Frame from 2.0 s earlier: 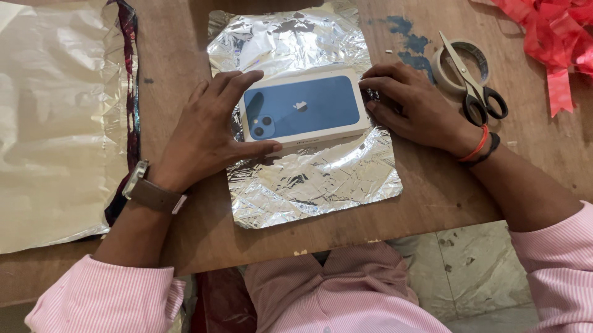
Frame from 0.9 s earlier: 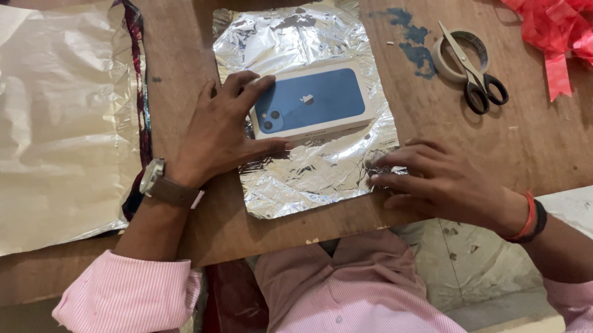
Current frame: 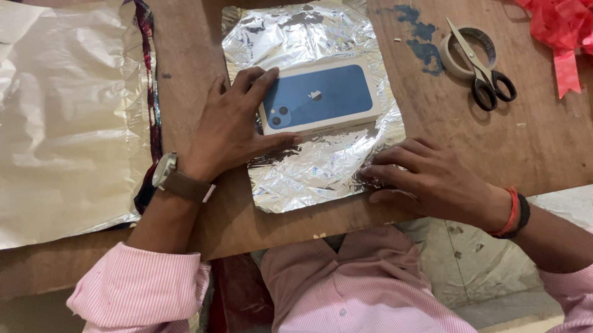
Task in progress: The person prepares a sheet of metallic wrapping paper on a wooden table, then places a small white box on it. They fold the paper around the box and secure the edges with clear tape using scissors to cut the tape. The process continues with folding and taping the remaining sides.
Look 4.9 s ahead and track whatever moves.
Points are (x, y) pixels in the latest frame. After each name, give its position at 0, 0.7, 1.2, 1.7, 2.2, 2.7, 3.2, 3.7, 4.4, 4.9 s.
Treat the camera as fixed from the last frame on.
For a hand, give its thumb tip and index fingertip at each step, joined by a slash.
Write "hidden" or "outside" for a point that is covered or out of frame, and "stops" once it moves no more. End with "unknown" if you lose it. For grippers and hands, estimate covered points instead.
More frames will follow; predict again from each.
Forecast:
silver and teal metallic wrapping paper: (315, 125) (313, 124) (313, 126) (314, 126) (313, 128) (309, 120) (298, 86) (298, 78) (304, 79) (306, 80)
left hand: (300, 146)/(271, 70) (300, 146)/(266, 67) (298, 147)/(270, 72) (298, 146)/(270, 72) (296, 135)/(263, 64) (285, 114)/(264, 74) (285, 115)/(261, 74) (285, 113)/(261, 71) (240, 120)/(262, 75) (276, 116)/(268, 79)
right hand: (379, 196)/(367, 172) (376, 191)/(356, 170) (377, 196)/(356, 176) (375, 196)/(356, 176) (376, 198)/(358, 178) (372, 166)/(367, 152) (352, 143)/(349, 109) (338, 104)/(341, 92) (329, 95)/(332, 82) (328, 98)/(335, 83)

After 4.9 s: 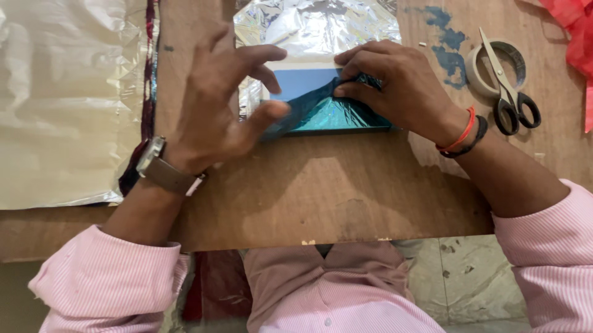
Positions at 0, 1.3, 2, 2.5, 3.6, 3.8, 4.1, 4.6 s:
left hand: (282, 100)/(280, 60) (334, 99)/(324, 66) (334, 96)/(326, 64) (333, 96)/(326, 63) (332, 95)/(324, 64) (332, 94)/(325, 63) (404, 125)/(381, 36) (363, 72)/(343, 18)
right hand: (339, 92)/(348, 78) (340, 90)/(344, 76) (393, 79)/(384, 57) (405, 68)/(397, 40) (407, 28)/(356, 16) (408, 24)/(358, 12) (428, 14)/(359, 8) (426, 10)/(357, 6)

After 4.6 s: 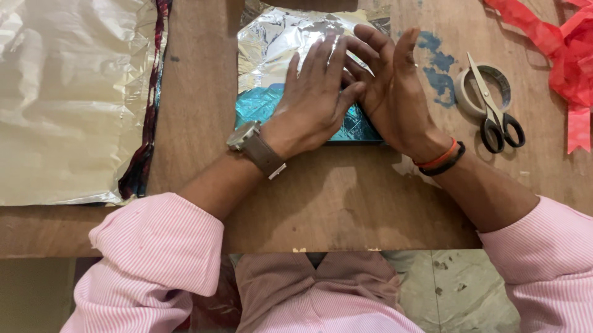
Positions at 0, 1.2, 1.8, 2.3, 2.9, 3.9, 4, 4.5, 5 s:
silver and teal metallic wrapping paper: (317, 78) (321, 78) (321, 78) (321, 78) (312, 78) (328, 76) stops
left hand: (359, 90)/(340, 38) (327, 79)/(310, 78) (317, 87)/(309, 77) (325, 80)/(308, 79) (386, 102)/(376, 59) (340, 76)/(339, 57) (339, 77)/(339, 61) (343, 72)/(340, 67) (344, 73)/(341, 69)
right hand: (420, 36)/(354, 28) (401, 50)/(353, 35) (323, 98)/(320, 54) (339, 86)/(341, 47) (340, 108)/(337, 53) (352, 80)/(354, 44) (352, 81)/(355, 43) (364, 73)/(360, 53) (404, 46)/(403, 18)

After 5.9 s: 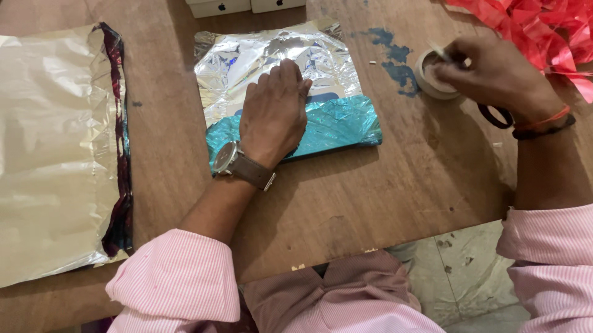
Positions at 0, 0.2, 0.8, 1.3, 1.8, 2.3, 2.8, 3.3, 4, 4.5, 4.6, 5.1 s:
black-handled scissors: (471, 83) (451, 85) (354, 82) (349, 95) (353, 94) (386, 90) (396, 82) (397, 43) (382, 40) (366, 71) (366, 80) (344, 101)
roll of clear tape: (440, 73) (430, 69) (332, 49) (323, 59) (323, 64) (339, 75) stops
left hand: (308, 83)/(296, 83) (308, 82)/(296, 82) (305, 84)/(288, 69) (303, 83)/(287, 64) (298, 82)/(292, 74) (298, 82)/(293, 79) (300, 81)/(294, 79) (301, 82)/(292, 80) (300, 82)/(291, 79) (298, 81)/(291, 75) stops
right hand: (437, 75)/(445, 68) (419, 86)/(436, 74) (340, 81)/(346, 57) (335, 94)/(336, 72) (338, 97)/(339, 76) (371, 98)/(363, 81) (378, 81)/(361, 66) (395, 20)/(391, 3) (391, 35)/(387, 5) (414, 47)/(349, 22) (411, 55)/(341, 35) (361, 93)/(326, 59)

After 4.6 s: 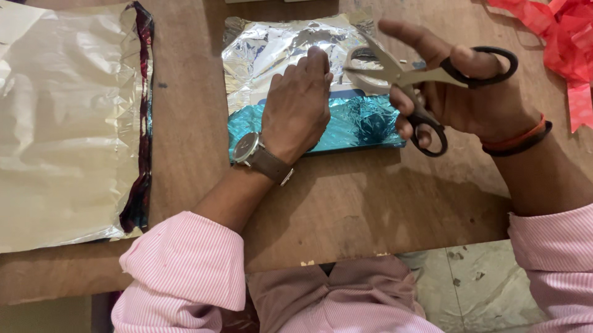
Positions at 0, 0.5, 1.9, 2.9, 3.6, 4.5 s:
black-handled scissors: (414, 79) (385, 99) (410, 88) (438, 64) stops
roll of clear tape: (372, 68) (372, 68) (369, 71) (426, 56) (431, 56) (431, 56)
left hand: (330, 76)/(322, 68) (328, 76)/(321, 65) (330, 76)/(318, 70) (352, 84)/(321, 75) (366, 105)/(325, 68) (365, 107)/(324, 63)
right hand: (461, 56)/(382, 30) (399, 92)/(362, 55) (386, 95)/(382, 80) (435, 86)/(433, 42) (375, 89)/(362, 87) (378, 101)/(369, 100)

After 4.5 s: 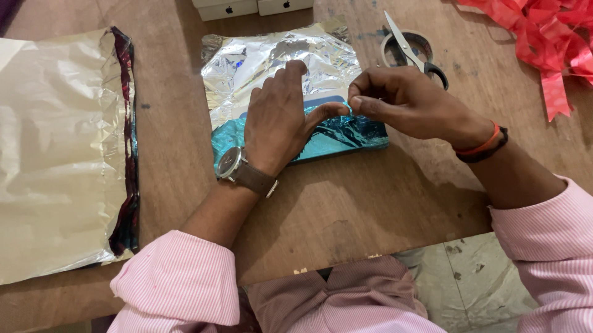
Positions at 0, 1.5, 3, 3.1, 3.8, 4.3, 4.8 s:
silver and teal metallic wrapping paper: (293, 96) (290, 101) (289, 101) (289, 102) (290, 102) (286, 104) (283, 105)
small piece of clear tape: (349, 107) (312, 80) (311, 84) (311, 85) (325, 76) (294, 100) (293, 101)
left hand: (346, 112)/(303, 71) (302, 75)/(296, 78) (308, 85)/(297, 82) (308, 86)/(297, 82) (299, 117)/(286, 105) (288, 115)/(278, 106) (284, 109)/(278, 109)
right hand: (358, 105)/(350, 104) (320, 81)/(319, 83) (316, 83)/(314, 83) (317, 82)/(314, 82) (325, 75)/(325, 79) (302, 96)/(296, 101) (299, 100)/(301, 97)

